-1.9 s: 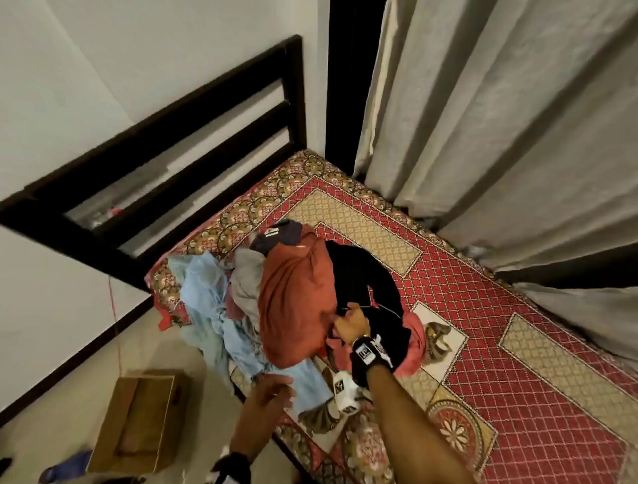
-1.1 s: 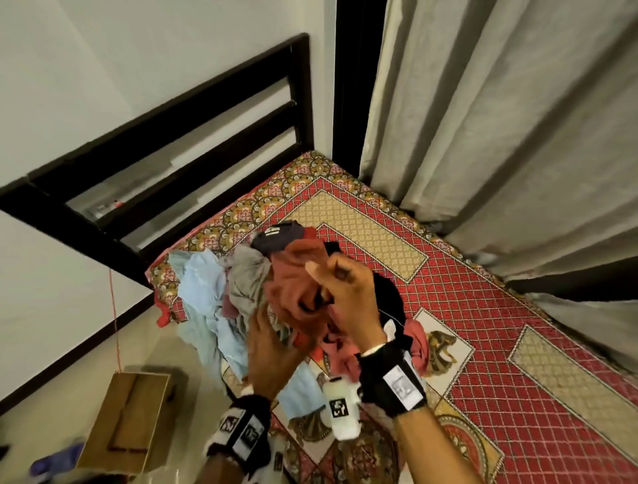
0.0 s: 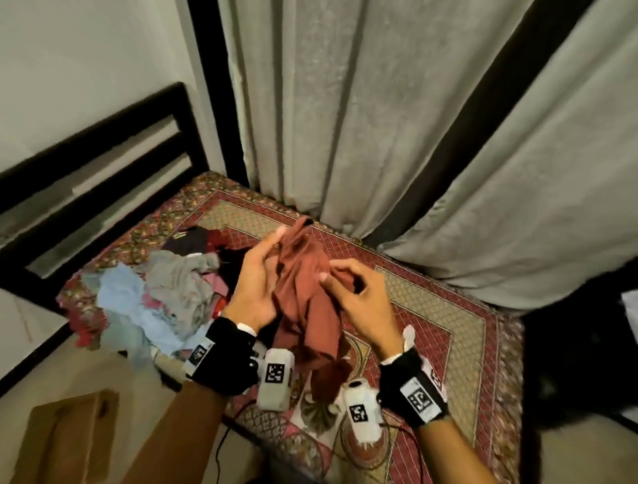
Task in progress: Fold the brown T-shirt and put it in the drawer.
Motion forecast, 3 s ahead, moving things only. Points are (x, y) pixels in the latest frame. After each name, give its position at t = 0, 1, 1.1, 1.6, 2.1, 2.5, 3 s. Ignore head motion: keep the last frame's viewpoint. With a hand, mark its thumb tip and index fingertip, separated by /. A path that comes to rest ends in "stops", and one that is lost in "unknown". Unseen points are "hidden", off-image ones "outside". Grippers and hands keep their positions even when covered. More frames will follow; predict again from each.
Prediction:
rust-brown T-shirt: (307, 299) (448, 334) (436, 338) (386, 329) (419, 363) (471, 379) (449, 355)
left hand: (291, 234)/(315, 240) (458, 254)/(485, 255) (395, 251)/(413, 247) (300, 284)/(303, 282) (411, 350)/(400, 318) (467, 350)/(442, 302) (360, 344)/(370, 334)
right hand: (323, 275)/(324, 266) (512, 344)/(496, 344) (555, 343)/(541, 359) (511, 340)/(489, 315) (419, 299)/(404, 293) (481, 303)/(462, 309) (549, 310)/(528, 299)

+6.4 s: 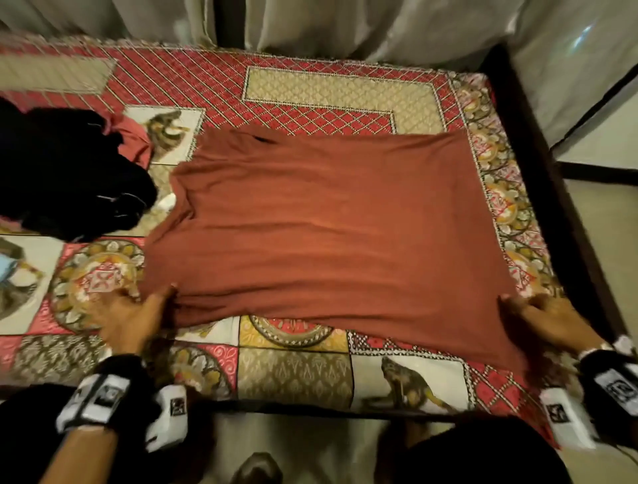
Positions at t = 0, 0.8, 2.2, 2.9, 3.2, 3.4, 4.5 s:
rust-brown T-shirt: (334, 239) (335, 249) (340, 274) (340, 256) (338, 247) (340, 250) (321, 267)
left hand: (161, 294)/(140, 296) (195, 313)/(198, 320) (235, 238)/(229, 221) (287, 157)/(285, 137) (273, 141)/(266, 138) (272, 144)/(271, 129) (190, 218)/(176, 209)
right hand: (501, 288)/(518, 322) (531, 342)/(519, 312) (464, 271)/(460, 233) (441, 162)/(438, 147) (452, 156)/(459, 148) (449, 153)/(458, 148) (446, 231)/(453, 213)

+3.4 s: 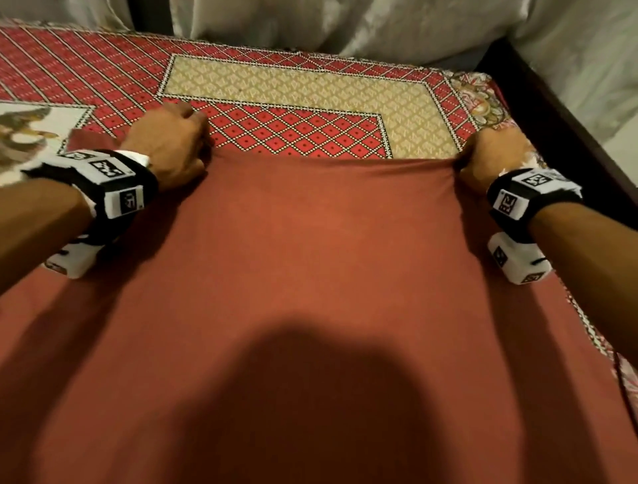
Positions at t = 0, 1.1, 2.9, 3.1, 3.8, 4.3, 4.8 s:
rust-brown T-shirt: (314, 319) (277, 380) outside outside outside outside outside
left hand: (198, 156)/(195, 133) outside unknown
right hand: (467, 167)/(479, 159) (496, 294)/(499, 261) outside outside outside outside outside

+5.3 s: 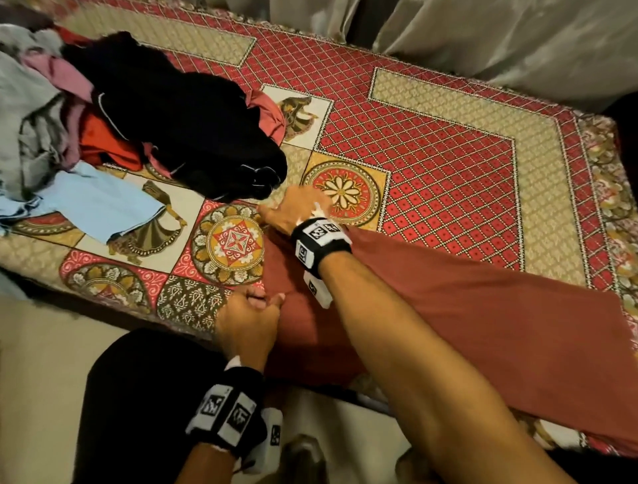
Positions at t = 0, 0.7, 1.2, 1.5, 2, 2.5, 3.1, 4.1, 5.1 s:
rust-brown T-shirt: (444, 314) (424, 308) (416, 316) (427, 319) (423, 314) (430, 317) (408, 319) (440, 341) (450, 326)
left hand: (279, 290)/(263, 297) (260, 317)/(253, 324) (335, 244)/(330, 218) (372, 271)/(380, 243) (375, 273)/(370, 238) (355, 304)/(339, 255) (275, 329)/(255, 325) (300, 362)/(296, 369) (338, 244)/(331, 235)
right hand: (257, 205)/(289, 214) (261, 198)/(270, 195) (464, 272)/(458, 251) (546, 295)/(547, 275) (609, 352)/(605, 298) outside (497, 335)/(522, 340) (354, 376)/(360, 375) (419, 322)/(383, 319)

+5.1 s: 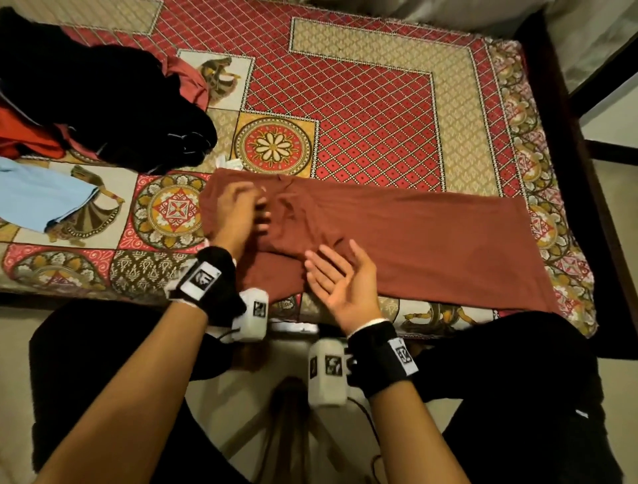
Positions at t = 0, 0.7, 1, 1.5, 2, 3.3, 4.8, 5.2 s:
rust-brown T-shirt: (374, 242) (375, 242) (372, 238) (371, 240) (362, 238) (371, 249) (370, 236) (368, 232)
left hand: (263, 187)/(259, 182) (237, 234)/(225, 220) (223, 233)/(216, 240) (259, 240)/(248, 213) (249, 281)/(237, 283) (236, 279)/(242, 268) (298, 230)/(294, 199) (290, 213)/(273, 181)
right hand: (345, 242)/(318, 248) (308, 204)/(319, 196) (293, 185)/(298, 187) (275, 195)/(288, 174) (310, 292)/(307, 304) (280, 288)/(278, 291) (292, 241)/(314, 215) (297, 245)/(326, 226)

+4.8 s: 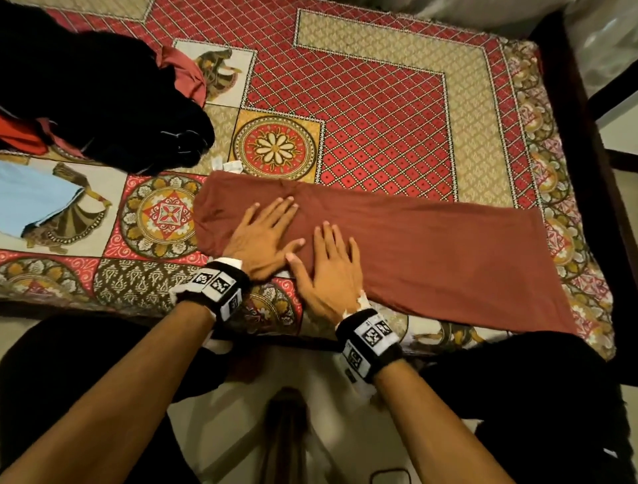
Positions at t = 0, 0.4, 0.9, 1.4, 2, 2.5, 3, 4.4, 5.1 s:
rust-brown T-shirt: (379, 250) (377, 245) (353, 249) (362, 247) (359, 239) (333, 239) (328, 241) (241, 227) (240, 223)
left hand: (301, 241)/(297, 206) (293, 223)/(276, 186) (556, 343)/(556, 327) (577, 318)/(583, 302) (477, 296)/(485, 293) (377, 307)/(372, 295) (475, 321)/(460, 299) (168, 184)/(165, 200) (287, 281)/(281, 260)
right hand: (295, 255)/(319, 225) (300, 260)/(331, 236) (523, 221)/(546, 231) (535, 216)/(546, 219) (473, 169)/(475, 172) (402, 177)/(404, 192) (431, 205)/(441, 208) (278, 158)/(285, 158) (314, 191)/(320, 195)

